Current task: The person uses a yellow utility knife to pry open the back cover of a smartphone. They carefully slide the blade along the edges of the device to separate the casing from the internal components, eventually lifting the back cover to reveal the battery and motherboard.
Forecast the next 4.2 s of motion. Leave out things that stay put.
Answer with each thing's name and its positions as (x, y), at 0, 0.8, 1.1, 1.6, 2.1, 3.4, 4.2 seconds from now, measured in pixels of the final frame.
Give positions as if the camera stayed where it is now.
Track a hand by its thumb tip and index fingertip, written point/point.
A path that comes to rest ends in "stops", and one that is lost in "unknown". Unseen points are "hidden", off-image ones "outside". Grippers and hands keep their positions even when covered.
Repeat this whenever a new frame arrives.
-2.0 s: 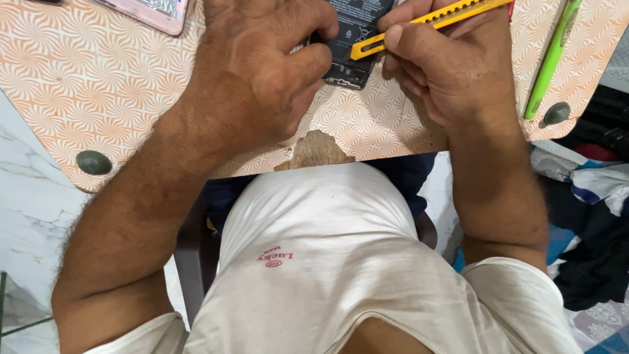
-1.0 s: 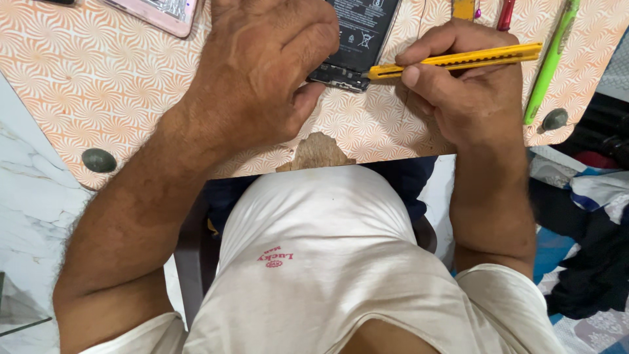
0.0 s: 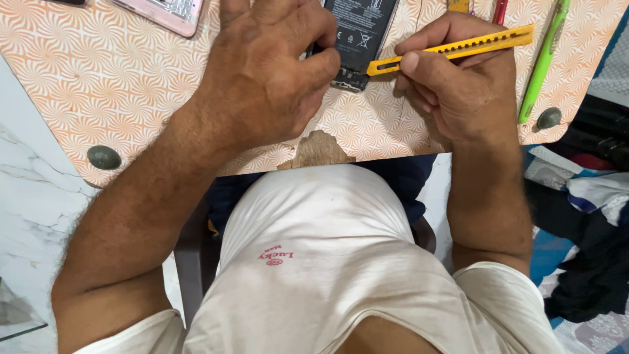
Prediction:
yellow utility knife: (449, 51) (449, 53) (449, 54) (449, 61) (447, 62) (386, 106) (382, 104)
opened smartphone with black battery: (361, 22) (358, 26) (357, 28) (360, 27) (362, 31) (351, 35) (346, 36)
left hand: (314, 77)/(316, 76) (312, 76)/(323, 69) (311, 75)/(323, 67) (309, 79)/(321, 73) (319, 93)/(317, 77) (319, 97)/(313, 88) (316, 101)/(310, 85)
right hand: (412, 57)/(409, 55) (409, 58)/(407, 57) (409, 60)/(408, 59) (408, 67)/(409, 67) (404, 67)/(404, 66) (350, 100)/(363, 90) (353, 98)/(367, 85)

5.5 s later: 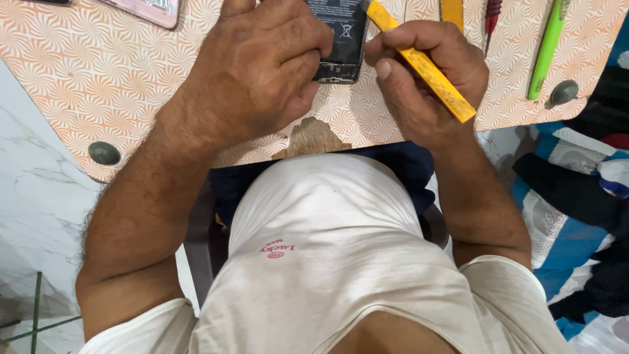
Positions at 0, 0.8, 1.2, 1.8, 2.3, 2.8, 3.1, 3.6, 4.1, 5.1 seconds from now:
yellow utility knife: (420, 61) (429, 62) (444, 53) (398, 81) (408, 85) (381, 62) (392, 64) stops
opened smartphone with black battery: (335, 15) (340, 17) (338, 14) (330, 3) (330, 4) (336, 7) (334, 6) (330, 3) outside outside
small black speaker cover: (333, 73) (333, 73) (333, 73) (333, 73) (333, 73) (333, 73) (333, 73) (331, 66) (350, 59) (402, 22)
left hand: (299, 84)/(302, 74) (299, 75)/(300, 70) (299, 69)/(303, 66) (304, 82)/(308, 65) (305, 85)/(304, 70) (301, 75)/(305, 66) (298, 71)/(304, 63) (297, 80)/(298, 64) (327, 86)/(312, 57) (363, 45)/(344, 19)
right hand: (387, 53)/(397, 40) (397, 56)/(407, 37) (411, 50)/(418, 34) (358, 79)/(377, 53) (383, 64)/(392, 53) (381, 79)/(372, 45) (368, 75)/(360, 35) (365, 73)/(350, 21) (389, 41)/(371, 7) (378, 33)/outside

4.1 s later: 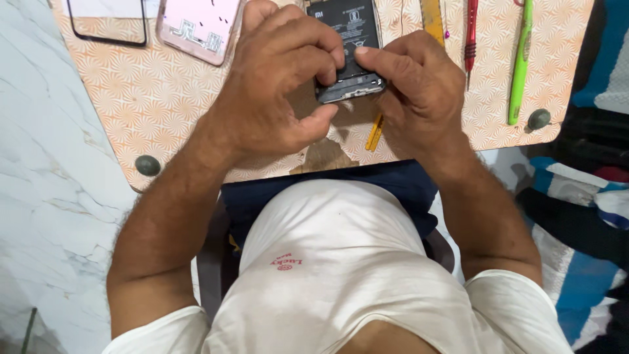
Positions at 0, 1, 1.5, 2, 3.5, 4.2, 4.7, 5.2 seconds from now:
opened smartphone with black battery: (346, 41) (372, 26) (346, 47) (340, 55) (323, 50) (325, 52) stops
small black speaker cover: (351, 89) (388, 60) (358, 101) (342, 101) hidden (349, 96) stops
left hand: (333, 109)/(322, 85) (360, 74)/(346, 59) (334, 122)/(326, 101) (319, 113)/(316, 93) (326, 101)/(336, 78) (345, 108)/(350, 83) (349, 102)/(352, 85) (346, 108)/(351, 91)
right hand: (382, 79)/(366, 52) (371, 70)/(392, 35) (383, 96)/(381, 69) (367, 102)/(376, 75) (357, 99)/(377, 66) (361, 100)/(384, 67) (359, 103)/(381, 70) (359, 106)/(379, 73)

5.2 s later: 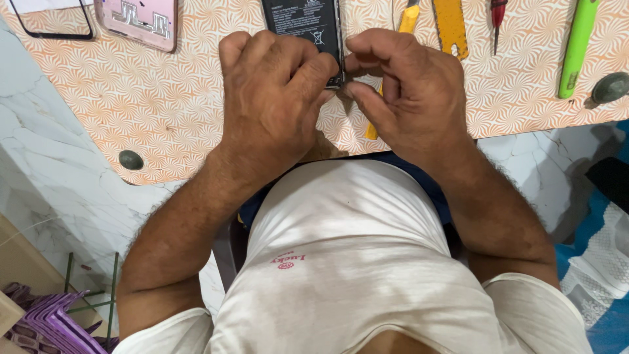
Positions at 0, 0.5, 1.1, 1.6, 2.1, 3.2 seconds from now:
opened smartphone with black battery: (302, 21) (303, 16) (309, 15) (313, 13) (308, 11) (308, 11)
small black speaker cover: (332, 81) (329, 75) (320, 77) (315, 74) (299, 81) (267, 111)
left hand: (328, 91)/(327, 71) (330, 88)/(326, 59) (312, 104)/(305, 64) (293, 88)/(293, 73) (279, 80)/(271, 68) (277, 112)/(253, 94)
right hand: (347, 86)/(362, 46) (351, 87)/(347, 59) (350, 83)/(346, 63) (351, 76)/(345, 59) (343, 71)/(339, 54) (320, 97)/(315, 67)

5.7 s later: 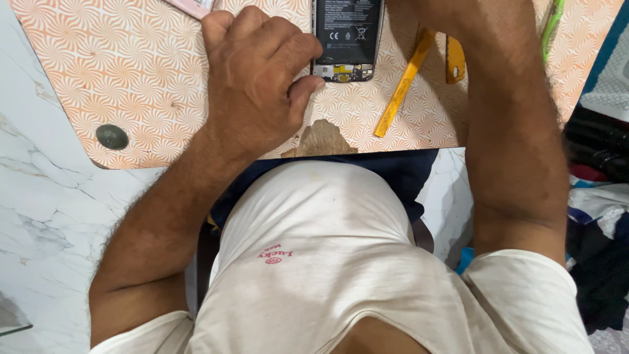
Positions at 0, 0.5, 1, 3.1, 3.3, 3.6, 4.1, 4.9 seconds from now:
opened smartphone with black battery: (347, 17) (361, 20) outside (392, 7) (395, 8) (392, 8) outside (377, 16)
left hand: (318, 82)/(314, 59) (319, 78)/(309, 22) (336, 66)/outside (363, 3)/(335, 33) (368, 4)/(344, 29) (364, 8)/outside (353, 3)/outside (346, 21)/outside

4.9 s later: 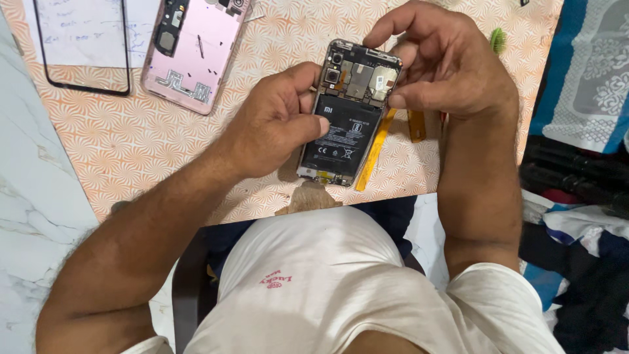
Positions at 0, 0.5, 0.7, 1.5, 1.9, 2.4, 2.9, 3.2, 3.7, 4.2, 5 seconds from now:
yellow utility knife: (377, 146) (377, 146) (377, 146) (377, 146) (377, 146) (377, 146) (377, 146) (377, 146) (377, 146) (377, 146) (404, 145)
opened smartphone with black battery: (349, 112) (348, 110) (350, 110) (348, 111) (348, 110) (345, 111) (344, 111) (342, 111) (341, 111) (322, 87) (324, 93)
left hand: (323, 126)/(346, 94) (321, 126)/(347, 95) (322, 127)/(349, 93) (317, 126)/(346, 98) (314, 119)/(347, 99) (315, 124)/(344, 94) (316, 123)/(343, 93) (319, 123)/(342, 93) (328, 125)/(340, 92) (315, 98)/(323, 48) (312, 99)/(318, 66)
right hand: (397, 101)/(378, 45) (394, 101)/(376, 48) (397, 99)/(375, 44) (395, 99)/(372, 46) (395, 96)/(376, 44) (393, 97)/(372, 47) (389, 99)/(370, 46) (387, 101)/(370, 48) (382, 100)/(368, 51) (408, 105)/(425, 89) (392, 146)/(394, 120)

